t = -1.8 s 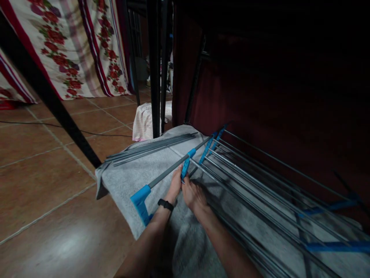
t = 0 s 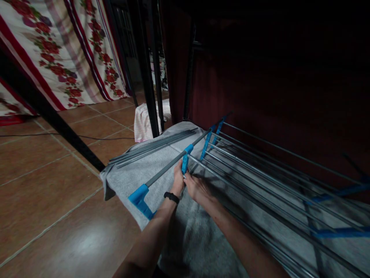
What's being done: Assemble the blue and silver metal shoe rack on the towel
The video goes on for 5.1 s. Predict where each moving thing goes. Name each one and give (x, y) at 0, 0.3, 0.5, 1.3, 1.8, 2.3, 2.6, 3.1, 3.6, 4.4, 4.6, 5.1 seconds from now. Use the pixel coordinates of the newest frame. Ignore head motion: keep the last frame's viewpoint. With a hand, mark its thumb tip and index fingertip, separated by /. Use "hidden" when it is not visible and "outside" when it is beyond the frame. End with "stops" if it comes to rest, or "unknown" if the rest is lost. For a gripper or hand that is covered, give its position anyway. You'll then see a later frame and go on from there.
left hand: (181, 161)/(185, 169) (181, 169)/(185, 174) (180, 177)/(182, 169) (187, 180)/(189, 175) (188, 179)/(190, 175) (187, 178)/(187, 177) (187, 177)/(187, 176) (188, 177)/(188, 175) (190, 177)/(190, 173) (192, 178)/(190, 173) (191, 178)/(190, 174) (189, 180)/(188, 177)
right hand: (185, 181)/(183, 173) (185, 180)/(183, 175) (185, 182)/(184, 180) (186, 181)/(185, 181) (186, 181)/(186, 180) (187, 180)/(185, 177) (188, 180)/(185, 175) (187, 179)/(186, 173) (187, 179)/(186, 176) (187, 180)/(186, 178) (187, 179)/(185, 176) (188, 179)/(183, 175)

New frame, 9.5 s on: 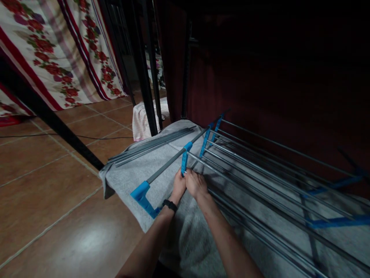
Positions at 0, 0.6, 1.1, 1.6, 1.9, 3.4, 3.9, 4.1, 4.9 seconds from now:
right hand: (185, 174)/(186, 175) (185, 175)/(186, 176) (187, 176)/(187, 177) (189, 176)/(186, 176) (190, 178)/(187, 174) (267, 239)/(265, 219) (251, 271)/(256, 251) (250, 272)/(248, 250) (254, 274)/(258, 255)

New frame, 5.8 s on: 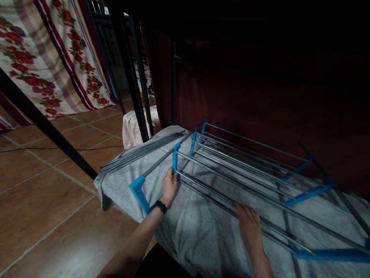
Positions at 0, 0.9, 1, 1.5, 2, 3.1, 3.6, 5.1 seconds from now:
left hand: (176, 173)/(176, 168) (177, 173)/(178, 171) (177, 173)/(178, 172) (178, 175)/(179, 169) (177, 220)/(187, 210) (119, 172)/(123, 166) (120, 166)/(123, 165) unknown
right hand: (237, 212)/(235, 205) (238, 208)/(235, 201) (238, 208)/(235, 201) (237, 208)/(236, 201) (237, 211)/(237, 202) (236, 211)/(236, 203) (235, 210)/(236, 203) (230, 232)/(228, 219)

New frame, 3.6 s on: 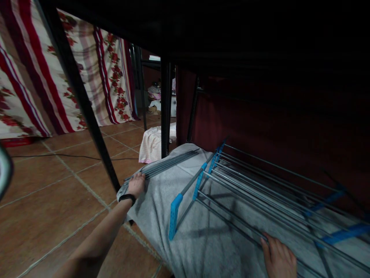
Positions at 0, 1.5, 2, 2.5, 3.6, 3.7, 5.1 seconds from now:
blue and silver shoe rack: (256, 201) (250, 195) (250, 195) (250, 195) (253, 201) stops
right hand: (263, 245)/(262, 236) (265, 272)/(260, 255) outside outside outside outside outside

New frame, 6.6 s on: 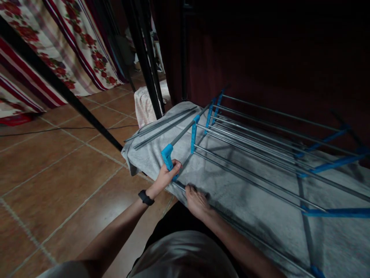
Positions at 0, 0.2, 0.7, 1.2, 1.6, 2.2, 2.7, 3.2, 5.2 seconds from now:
silver metal rod: (228, 221) (229, 218) (227, 217) (227, 218) (226, 218) (228, 218) (227, 219) (223, 214) (224, 208)
right hand: (189, 194)/(186, 193) (188, 192)/(187, 192) (189, 191)/(188, 191) (188, 191)/(188, 190) (189, 191)/(188, 191) (188, 192)/(188, 192) (187, 191)/(188, 191) (187, 191)/(187, 190) (207, 204)/(210, 202)

